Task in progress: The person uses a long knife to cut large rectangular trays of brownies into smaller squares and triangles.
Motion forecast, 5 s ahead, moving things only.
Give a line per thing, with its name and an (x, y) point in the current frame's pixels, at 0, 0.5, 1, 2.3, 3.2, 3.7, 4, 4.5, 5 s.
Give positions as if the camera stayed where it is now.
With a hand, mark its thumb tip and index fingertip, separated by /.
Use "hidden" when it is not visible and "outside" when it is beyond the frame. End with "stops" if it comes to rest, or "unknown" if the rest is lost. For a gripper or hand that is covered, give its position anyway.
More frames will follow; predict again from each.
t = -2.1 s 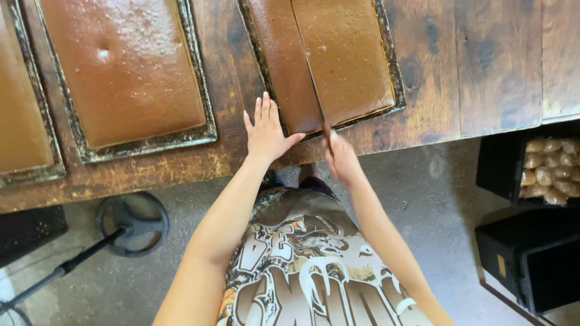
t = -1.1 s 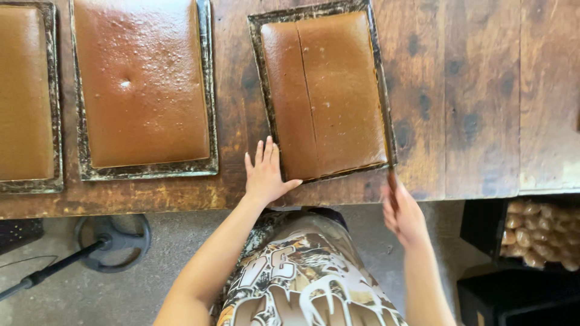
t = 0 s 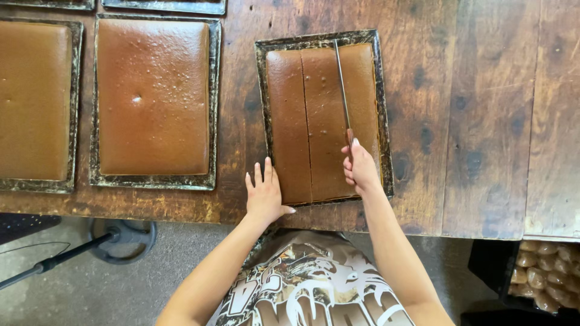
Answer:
long serrated knife with wooden handle: (344, 107) (345, 102) (349, 137) (351, 195) (400, 257) (406, 243) (395, 230) (361, 179) (324, 127)
dark metal tray of brownies: (324, 122) (324, 122) (324, 122) (324, 122) (318, 115) (342, 125) (350, 119) (352, 118) (354, 126)
left hand: (292, 214)/(270, 166) (293, 213)/(272, 167) (297, 212)/(274, 166) (344, 191)/(338, 149) (295, 170)/(289, 160) (344, 235)/(338, 232) (253, 107)/(238, 108) (272, 141)/(255, 146) (266, 195)/(260, 195)
right hand: (356, 141)/(345, 152) (354, 135)/(345, 146) (360, 173)/(348, 183) (364, 233)/(352, 241) (413, 309)/(391, 310) (419, 294)/(395, 296) (406, 277)/(384, 279) (360, 232)/(374, 230) (339, 166)/(322, 172)

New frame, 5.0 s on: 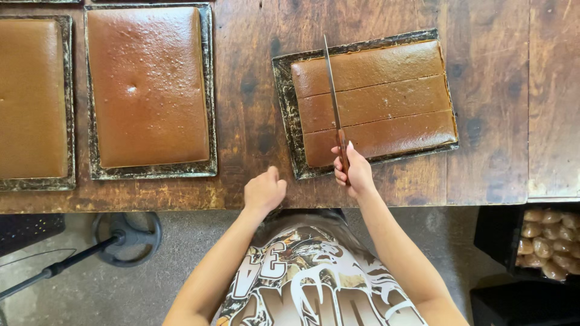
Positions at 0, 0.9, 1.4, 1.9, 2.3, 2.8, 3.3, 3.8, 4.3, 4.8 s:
long serrated knife with wooden handle: (335, 107) (335, 110) (335, 105) (336, 114) (336, 117) (344, 165) (346, 212) (426, 191) (366, 102) (358, 111)
left hand: (282, 179)/(275, 180) (316, 172)/(298, 141) (325, 167)/(297, 129) (324, 169)/(298, 131) (325, 168)/(298, 132) (325, 167)/(298, 131) (321, 166)/(298, 133) (320, 162)/(292, 119) (332, 177)/(316, 134) (330, 172)/(312, 128)
right hand: (353, 144)/(336, 152) (346, 145)/(335, 155) (349, 144)/(338, 154) (349, 152)/(339, 164) (350, 153)/(339, 165) (357, 197)/(346, 209) (357, 247)/(344, 254) (431, 230)/(412, 234) (387, 141)/(369, 150) (374, 147)/(358, 156)

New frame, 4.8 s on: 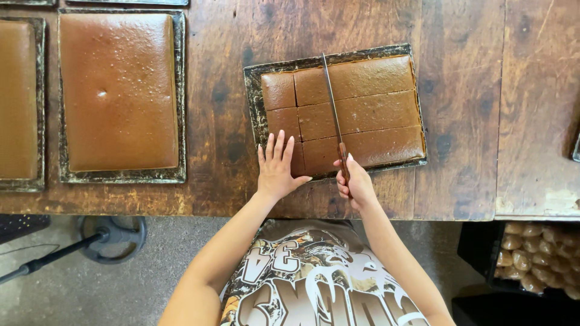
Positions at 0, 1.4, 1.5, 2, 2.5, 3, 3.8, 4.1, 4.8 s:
long serrated knife with wooden handle: (336, 121) (324, 122) (327, 132) (324, 127) (317, 131) (349, 250) (350, 110) (346, 117) (340, 124)
left hand: (309, 180)/(291, 137) (310, 175)/(293, 130) (310, 174)/(291, 129) (309, 173)/(289, 129) (310, 174)/(298, 127) (311, 170)/(300, 127) (317, 179)/(303, 134) (321, 174)/(311, 128) (323, 170)/(312, 122)
right hand: (351, 157)/(336, 165) (336, 162)/(326, 172) (339, 165)/(328, 176) (337, 165)/(327, 176) (329, 172)/(320, 180) (372, 294)/(355, 301) (367, 149)/(352, 159) (359, 154)/(347, 164) (353, 162)/(342, 174)

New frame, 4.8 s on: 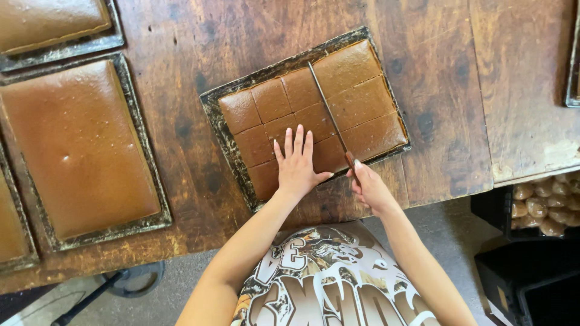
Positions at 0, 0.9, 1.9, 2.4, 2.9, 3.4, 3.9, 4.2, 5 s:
long serrated knife with wooden handle: (335, 127) (338, 135) (393, 215) (383, 145) (353, 109) (347, 110) (347, 106) (344, 101) (354, 121)
left hand: (329, 177)/(307, 132) (328, 175)/(308, 130) (332, 178)/(319, 134) (341, 173)/(319, 139) (338, 179)/(316, 145) (338, 171)/(320, 135) (325, 67)/(315, 48) (321, 65)/(316, 49) (327, 66)/(320, 57)
right hand: (358, 163)/(349, 176) (360, 175)/(352, 185) (411, 263)/(394, 270) (403, 173)/(389, 183) (374, 138)/(363, 151) (369, 146)/(359, 158) (368, 143)/(361, 154) (363, 141)/(356, 153) (375, 160)/(366, 172)

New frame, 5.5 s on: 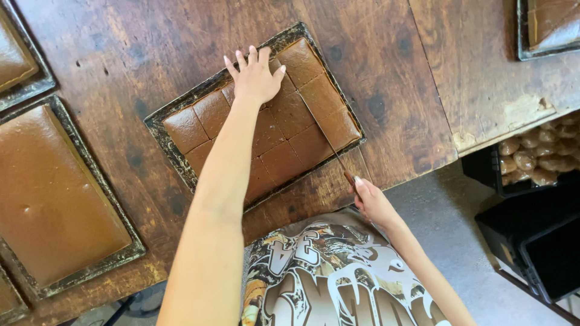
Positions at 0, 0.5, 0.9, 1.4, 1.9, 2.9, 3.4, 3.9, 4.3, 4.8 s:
long serrated knife with wooden handle: (330, 147) (335, 153) (328, 139) (398, 200) (362, 53) (377, 125) (380, 157) (368, 161) (364, 163) (355, 159)
dark metal tray of brownies: (256, 126) (256, 126) (256, 126) (256, 126) (256, 126) (281, 143) (280, 128) (276, 121) stops
left hand: (284, 67)/(267, 48) (320, 166)/(347, 136) (319, 162)/(345, 133) (334, 167)/(345, 129) (174, 185)/(157, 179) (204, 167)/(189, 161) (231, 148)/(199, 130) (240, 141)/(200, 123) stops
right hand: (358, 181)/(351, 192) (358, 180)/(351, 193) (352, 169)/(347, 183) (430, 235)/(412, 246) (369, 105)/(367, 106) (374, 179)/(385, 178) (363, 202)/(363, 204) (356, 205)/(354, 210) stops

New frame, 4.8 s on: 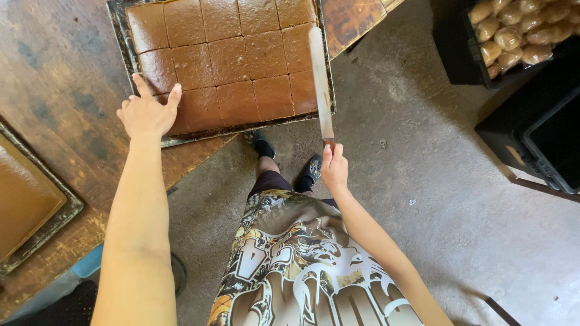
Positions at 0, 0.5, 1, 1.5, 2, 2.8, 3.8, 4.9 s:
long serrated knife with wooden handle: (323, 96) (322, 113) (327, 134) (352, 189) (331, 117) (322, 121) (408, 153) (331, 166)
left hand: (180, 90)/(132, 76) (178, 89)/(131, 73) (181, 90)/(134, 73) (180, 88)/(136, 72) (177, 91)/(133, 77) (175, 91)/(131, 77) (150, 169)/(166, 172) (276, 164)/(276, 164)
right hand: (326, 149)/(330, 151) (327, 155)/(329, 154) (333, 169)/(336, 168) (362, 218)/(370, 219) (337, 164)/(340, 159) (326, 156)/(333, 154) (386, 201)/(385, 197) (360, 195)/(349, 212)

